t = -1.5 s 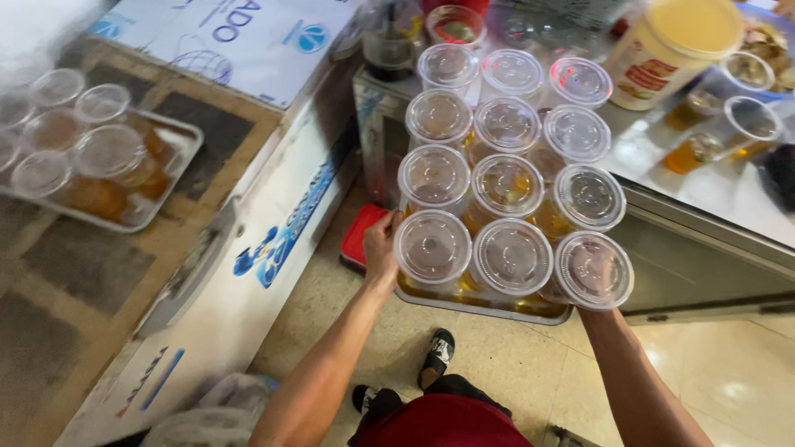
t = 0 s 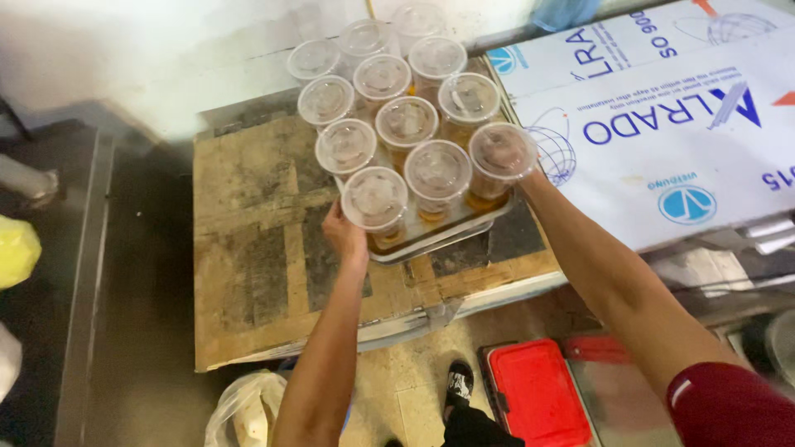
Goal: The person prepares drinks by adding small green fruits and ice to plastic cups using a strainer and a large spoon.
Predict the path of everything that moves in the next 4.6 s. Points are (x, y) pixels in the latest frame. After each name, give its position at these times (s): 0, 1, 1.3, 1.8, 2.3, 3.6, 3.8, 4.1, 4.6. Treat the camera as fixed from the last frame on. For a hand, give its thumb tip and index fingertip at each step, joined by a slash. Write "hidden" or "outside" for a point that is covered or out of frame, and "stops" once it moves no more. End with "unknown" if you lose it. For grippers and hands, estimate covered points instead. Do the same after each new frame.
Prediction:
clear plastic cup of yellow drink: outside outside outside outside (569, 394) (539, 394) stops
red cooler lid: (539, 392) (539, 392) (539, 392) (539, 392) (539, 392) (600, 393) (620, 389) (636, 377) (642, 386)
left hand: (354, 194)/(349, 189) outside outside outside (574, 420)/(551, 373) (550, 416)/(523, 379) stops
right hand: (463, 128)/(459, 125) outside outside outside (564, 394)/(556, 391) (549, 416)/(548, 405) (577, 410)/(577, 398) (605, 388)/(614, 370) (532, 397)/(539, 375)

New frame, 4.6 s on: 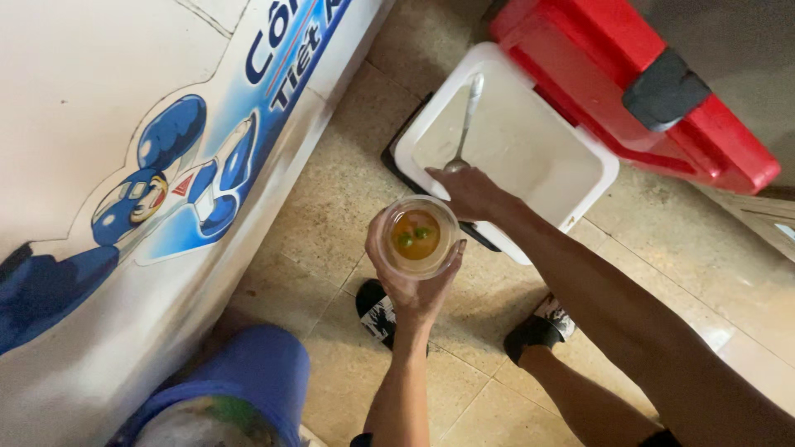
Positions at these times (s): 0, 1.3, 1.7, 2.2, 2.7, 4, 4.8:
clear plastic cup of yellow drink: (416, 236) (426, 226) (439, 222) (453, 216) (427, 217) (412, 216) (437, 211)
long perforated metal spoon: (467, 124) (475, 183) (544, 191) (588, 182) (481, 184) (470, 184) (561, 210)
left hand: (460, 250)/(381, 217) (466, 240)/(399, 196) (474, 234)/(414, 194) (489, 228)/(429, 189) (465, 227)/(402, 190) (450, 222)/(385, 190) (473, 225)/(408, 187)
right hand: (427, 213)/(425, 172) (473, 191)/(474, 195) (536, 203)/(532, 198) (552, 220)/(551, 199) (483, 188)/(479, 189) (472, 188)/(468, 189) (557, 243)/(551, 219)

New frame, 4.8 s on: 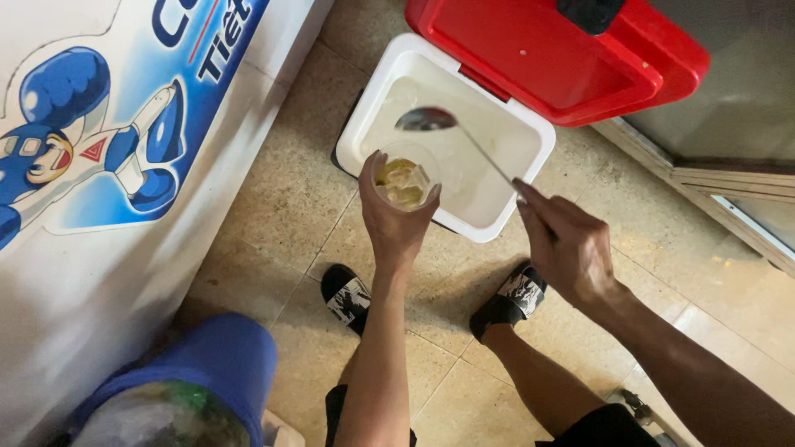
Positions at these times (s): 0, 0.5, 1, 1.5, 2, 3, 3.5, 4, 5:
clear plastic cup of yellow drink: (405, 178) (379, 181) (390, 180) (394, 181) (369, 190) hidden hidden hidden hidden
long perforated metal spoon: (478, 147) (443, 149) (479, 147) (474, 137) (448, 146) outside outside outside (665, 239)
left hand: (443, 192)/(377, 152) (421, 190)/(350, 157) (428, 193)/(365, 155) (432, 197)/(367, 156) (413, 200)/(342, 168) unknown
right hand: (524, 210)/(519, 185) (465, 163)/(464, 170) (525, 166)/(520, 163) (511, 198)/(509, 175) (463, 158)/(463, 160) outside outside outside (720, 324)/(701, 314)

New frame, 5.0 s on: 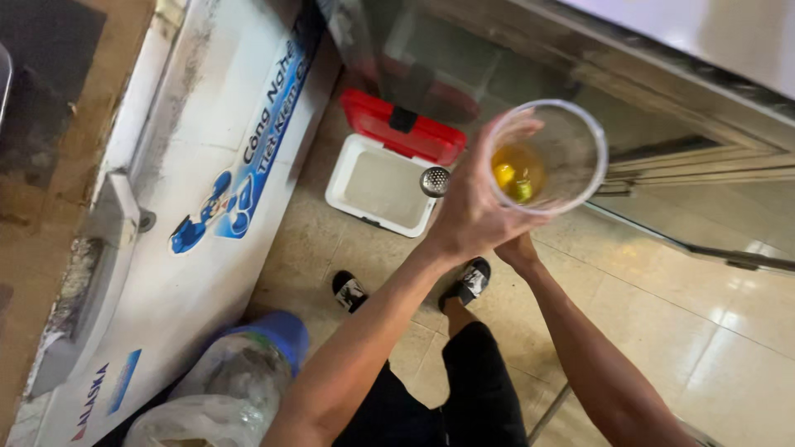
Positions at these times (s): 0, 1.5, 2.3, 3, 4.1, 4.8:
clear plastic cup of yellow drink: (537, 161) (374, 197) (350, 202) (369, 195) (345, 206) (410, 186)
long perforated metal spoon: (450, 189) (400, 176) (395, 184) (389, 184) (391, 182) (452, 184)
left hand: (558, 217)/(520, 113) (391, 201)/(359, 189) (370, 201)/(333, 196) (387, 197)/(351, 188) (364, 204)/(327, 202) (428, 193)/(393, 170)
right hand: (488, 220)/(488, 220) (424, 186)/(422, 182) (404, 183)/(407, 185) (415, 195)/(413, 189) (405, 181)/(407, 182) (475, 226)/(475, 211)

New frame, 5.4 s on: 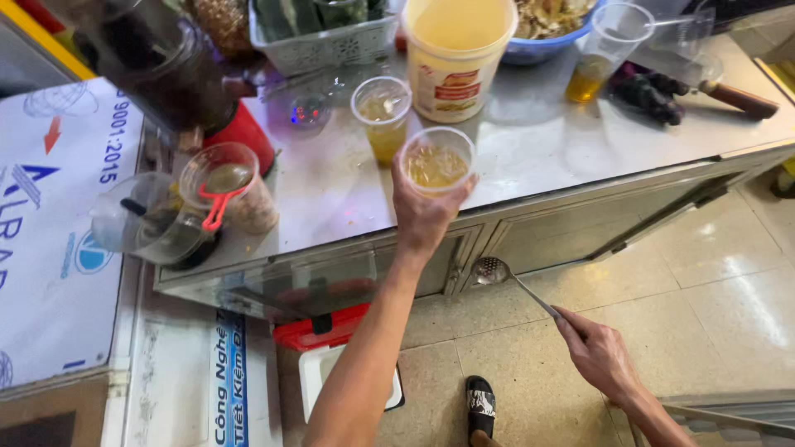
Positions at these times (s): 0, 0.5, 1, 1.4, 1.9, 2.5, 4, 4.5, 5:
clear plastic cup of yellow drink: (437, 164) (472, 111) stops
clear plastic cup of yellow drink: (607, 50) (607, 50) (617, 36) (572, 89) (304, 366) (336, 404) (325, 404) (324, 409) (334, 391)
long perforated metal spoon: (524, 287) (580, 263) (597, 264) (524, 285) (395, 331) (363, 340) (350, 341) (354, 362) (342, 369)
left hand: (473, 180)/(420, 141) (492, 156)/(432, 136) (644, 50)/(594, 16) (600, 121)/(545, 70) (346, 364)/(286, 351) (353, 394)/(322, 411) (345, 390)/(314, 408) (343, 396)/(313, 412) (353, 379)/(322, 394)
right hand: (557, 321)/(555, 312) (612, 291)/(608, 284) (632, 292)/(623, 286) (558, 299)/(552, 293) (409, 332)/(408, 328) (375, 343)/(377, 343) (364, 347)/(367, 345) (364, 351)/(368, 351) (367, 361)/(362, 358)

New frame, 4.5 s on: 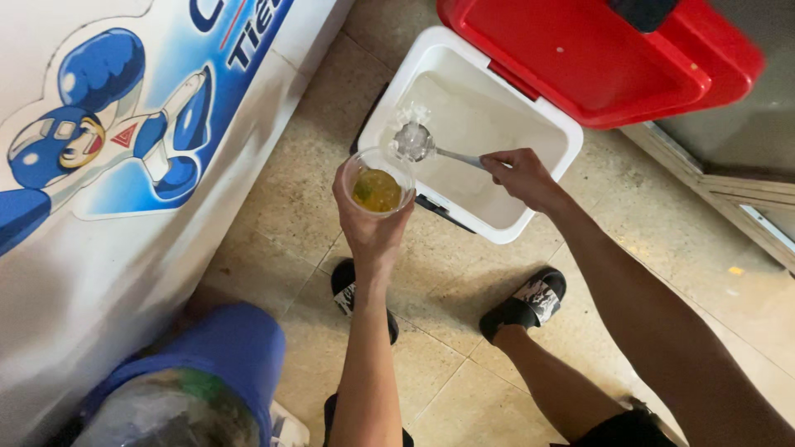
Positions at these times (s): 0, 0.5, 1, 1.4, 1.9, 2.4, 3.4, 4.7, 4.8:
clear plastic cup of yellow drink: (378, 184) (418, 179) (391, 177) (384, 181) (419, 190) (596, 210) hidden hidden hidden
long perforated metal spoon: (450, 154) (474, 170) (479, 124) (445, 148) (519, 152) (643, 209) hidden hidden hidden
left hand: (415, 197)/(352, 160) (451, 190)/(389, 150) (429, 188)/(361, 153) (423, 189)/(354, 155) (453, 202)/(386, 161) (581, 218)/(530, 139) unknown
right hand: (483, 163)/(480, 164) (533, 218)/(527, 199) (481, 148)/(486, 146) (466, 156)/(467, 156) (576, 172)/(570, 165) (664, 329)/(686, 297) outside unknown

